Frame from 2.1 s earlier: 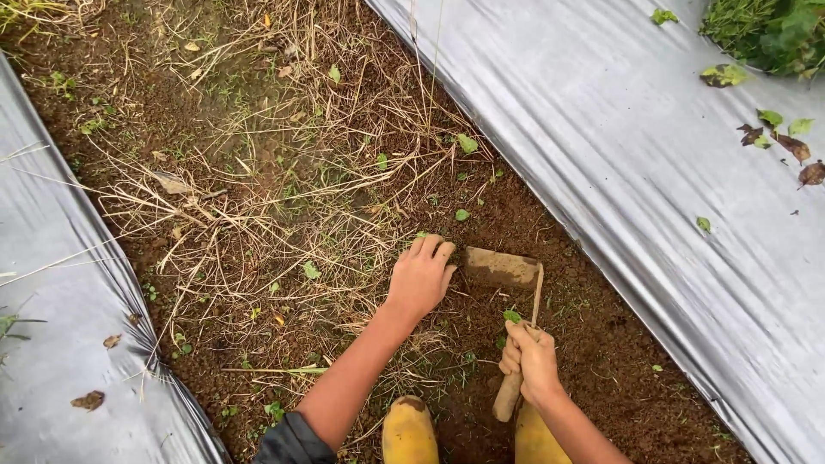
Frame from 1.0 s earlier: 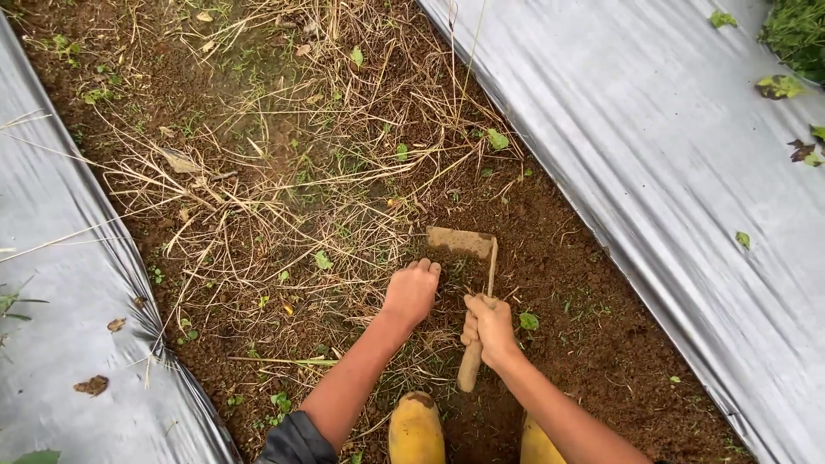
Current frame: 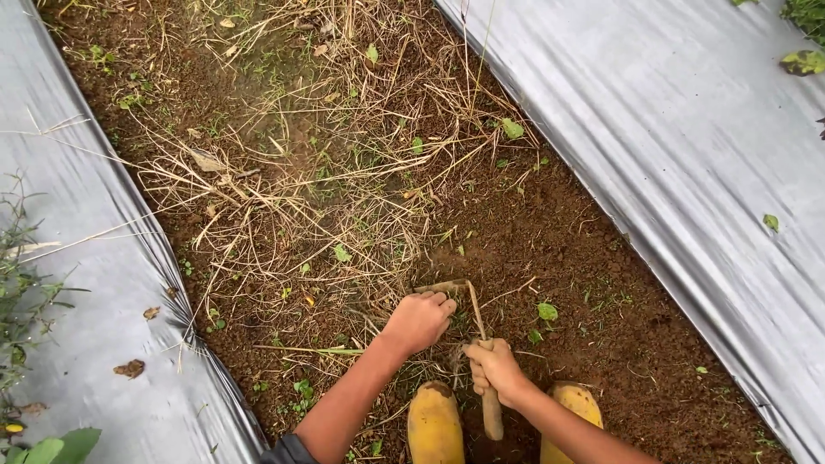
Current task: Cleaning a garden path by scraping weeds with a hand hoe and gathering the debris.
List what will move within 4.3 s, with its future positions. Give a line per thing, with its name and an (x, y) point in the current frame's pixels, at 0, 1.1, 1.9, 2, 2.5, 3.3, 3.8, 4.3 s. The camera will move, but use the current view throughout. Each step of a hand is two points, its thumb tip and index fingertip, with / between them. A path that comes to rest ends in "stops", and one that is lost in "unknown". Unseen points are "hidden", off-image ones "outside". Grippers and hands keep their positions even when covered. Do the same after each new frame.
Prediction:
hand hoe with wooden handle: (478, 317) (534, 279) (586, 300) (595, 306) (591, 324) (625, 324) (588, 341) (589, 340)
clump of weeds and dry grass: (429, 321) (452, 359) (459, 368) (461, 368) (482, 380) (483, 379) (434, 360) (400, 341)
left hand: (445, 316)/(445, 311) (467, 362)/(473, 351) (448, 366)/(477, 369) (446, 364)/(476, 368) (484, 401)/(493, 381) (485, 382)/(517, 385) (433, 368)/(468, 367) (422, 356)/(431, 331)
right hand: (462, 349)/(474, 361) (513, 309)/(520, 324) (558, 334)/(567, 350) (556, 335)/(568, 355) (554, 353)/(568, 377) (584, 355)/(592, 368) (557, 370)/(567, 384) (558, 368)/(567, 385)

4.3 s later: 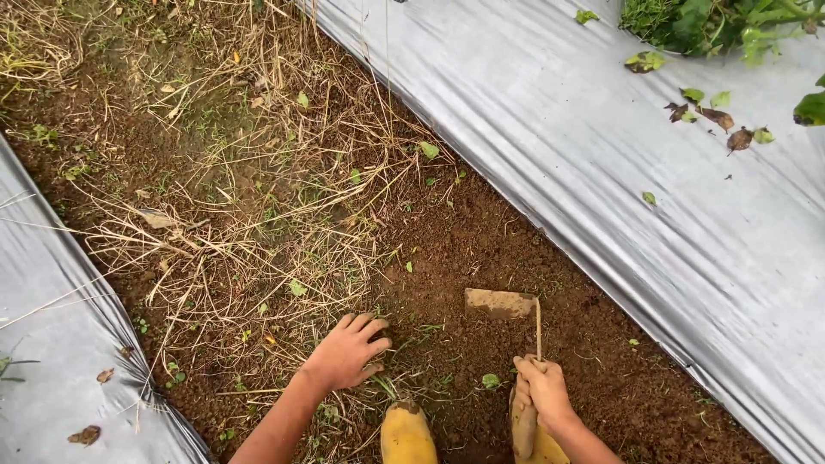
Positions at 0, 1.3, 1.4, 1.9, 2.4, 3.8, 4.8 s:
hand hoe with wooden handle: (539, 329) (530, 286) (517, 296) (465, 311) (442, 322) (416, 240) (379, 276)
clump of weeds and dry grass: (361, 361) (349, 368) (345, 370) (338, 374) (335, 376) (327, 329) (308, 369)
left hand: (384, 371)/(390, 346) (384, 361)/(382, 332) (383, 362)/(379, 333) (373, 360)/(372, 341) (369, 365)/(368, 341) (344, 285)/(329, 267) (313, 356)/(317, 343)
right hand: (516, 360)/(525, 375) (504, 318)/(510, 336) (498, 328)/(506, 345) (454, 342)/(466, 359) (435, 359)/(441, 367) (409, 271)/(422, 281) (391, 315)/(403, 316)

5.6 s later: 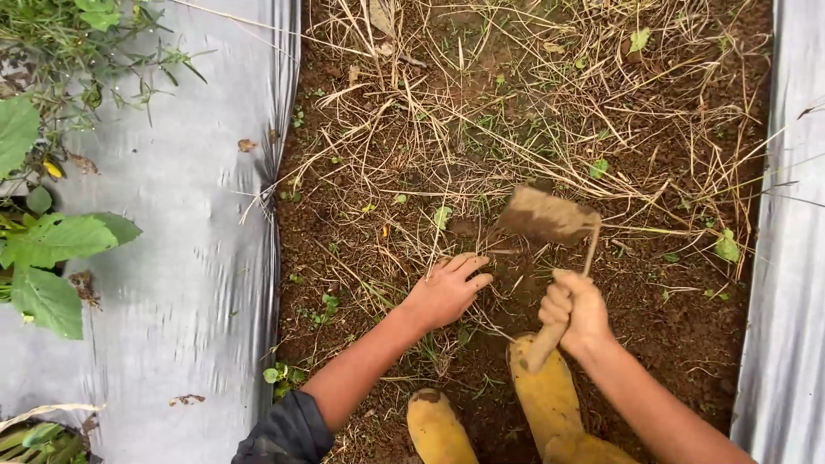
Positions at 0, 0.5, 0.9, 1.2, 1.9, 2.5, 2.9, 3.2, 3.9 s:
hand hoe with wooden handle: (589, 251) (558, 284) (557, 273) (598, 199) (515, 203) (474, 205) (435, 266) (442, 286) (469, 329)
clump of weeds and dry grass: (445, 307) (436, 316) (435, 315) (430, 314) (411, 317) (400, 330) (395, 330) (395, 332) (395, 356)
left hand: (471, 295)/(485, 283) (445, 301)/(463, 297) (450, 308)/(455, 298) (447, 309)/(454, 299) (431, 322)/(439, 312) (418, 337)/(427, 326) (417, 346)/(425, 332) (418, 353)/(424, 337) (415, 368)/(414, 357)
right hand: (555, 273)/(569, 294) (534, 316)/(552, 335) (535, 304)/(548, 319) (556, 218)/(566, 235) (486, 230)/(493, 244) (448, 234)/(458, 246) (429, 300)/(435, 310) (435, 321)/(445, 330) (461, 367)/(478, 376)

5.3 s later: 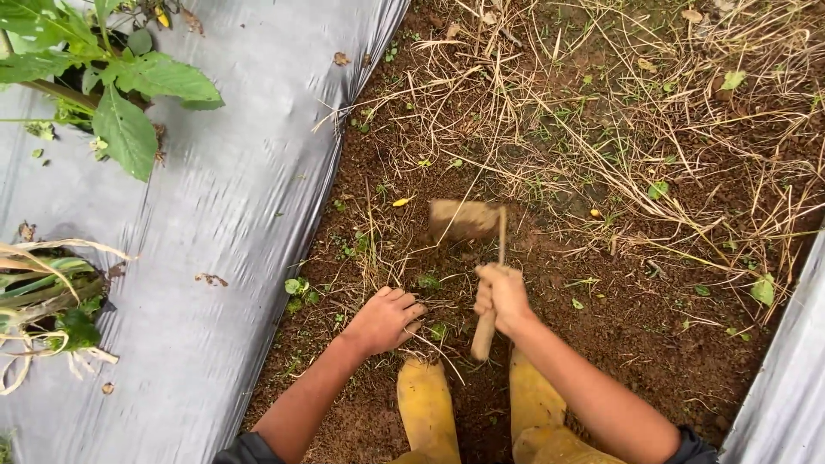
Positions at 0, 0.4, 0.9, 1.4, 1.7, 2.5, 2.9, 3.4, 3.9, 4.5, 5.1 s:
hand hoe with wooden handle: (501, 241) (474, 293) (488, 253) (530, 165) (455, 212) (449, 250) (445, 219) (471, 174) (434, 204) (418, 276) (442, 279)
clump of weeds and dry grass: (397, 317) (398, 316) (390, 320) (400, 320) (393, 320) (389, 323) (392, 319) (389, 320) (388, 366) (381, 376) (403, 383)
left hand: (422, 325)/(416, 316) (420, 332)/(423, 316) (416, 330)/(410, 320) (433, 322)/(419, 316) (424, 326)/(413, 322) (405, 318)/(404, 309) (410, 311)/(409, 298) (412, 306)/(405, 301) (388, 392)/(379, 367) (421, 387)/(417, 376) (466, 410)/(455, 384)
right hand: (478, 269)/(485, 279) (459, 325)/(473, 341) (466, 283)/(470, 296) (499, 181)/(512, 197) (432, 243)/(448, 254) (442, 283)/(450, 290) (437, 256)/(451, 267) (461, 210)/(477, 219) (426, 241)/(448, 245) (421, 320)/(440, 321) (441, 321)/(459, 325)

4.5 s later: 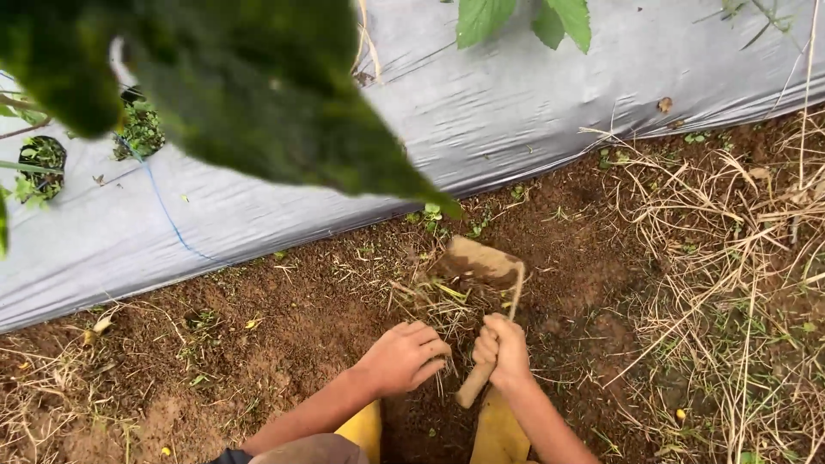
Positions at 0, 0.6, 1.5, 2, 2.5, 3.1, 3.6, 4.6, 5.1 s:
hand hoe with wooden handle: (516, 295) (528, 316) (591, 349) (580, 338) (568, 363) (559, 357) (561, 346) (493, 235) (481, 262)
clump of weeds and dry grass: (425, 325) (422, 341) (403, 329) (360, 318) (372, 314) (364, 300) stops
left hand: (445, 364)/(447, 353) (446, 408)/(454, 384) (428, 365)/(453, 352) (348, 360)/(376, 346) (376, 357)/(399, 339) (454, 351)/(462, 356) (462, 375)/(484, 373) (410, 259)/(425, 249) (401, 292)/(424, 294)
right hand: (482, 321)/(496, 339) (492, 338)/(503, 356) (550, 357)/(557, 375) (540, 346)/(543, 360) (525, 379)/(532, 392) (521, 375)/(527, 393) (521, 363)/(528, 382) (480, 264)/(486, 281) (465, 294)/(473, 308)

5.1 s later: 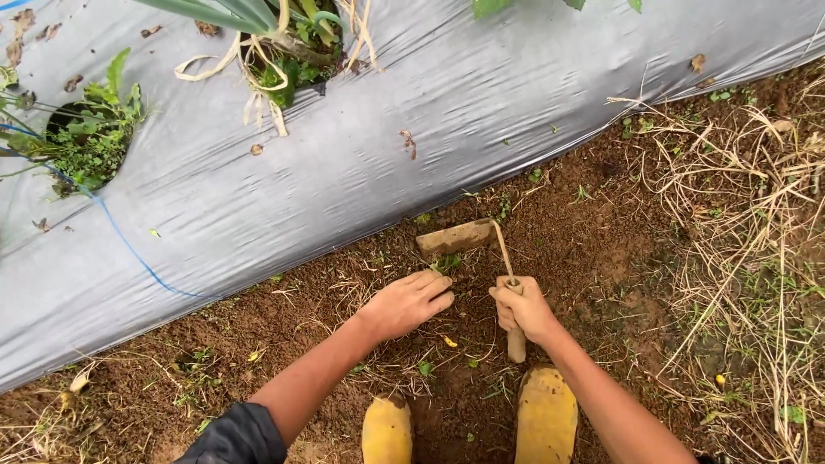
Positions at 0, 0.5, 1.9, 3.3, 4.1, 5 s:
hand hoe with wooden handle: (505, 255) (539, 275) (515, 274) (507, 285) (444, 301) (481, 321)
clump of weeds and dry grass: (374, 309) (374, 309) (374, 309) (378, 352) (275, 389) (278, 386)
left hand: (421, 300)/(447, 298) (441, 319)/(471, 326) (434, 336)/(444, 334) (396, 375)/(422, 365) (369, 365)/(370, 345) (409, 394)/(431, 387)
right hand: (492, 292)/(505, 307) (515, 307)/(530, 317) (487, 302)/(500, 318) (484, 323)/(494, 340) (435, 337)/(443, 350) (467, 355)/(474, 364)

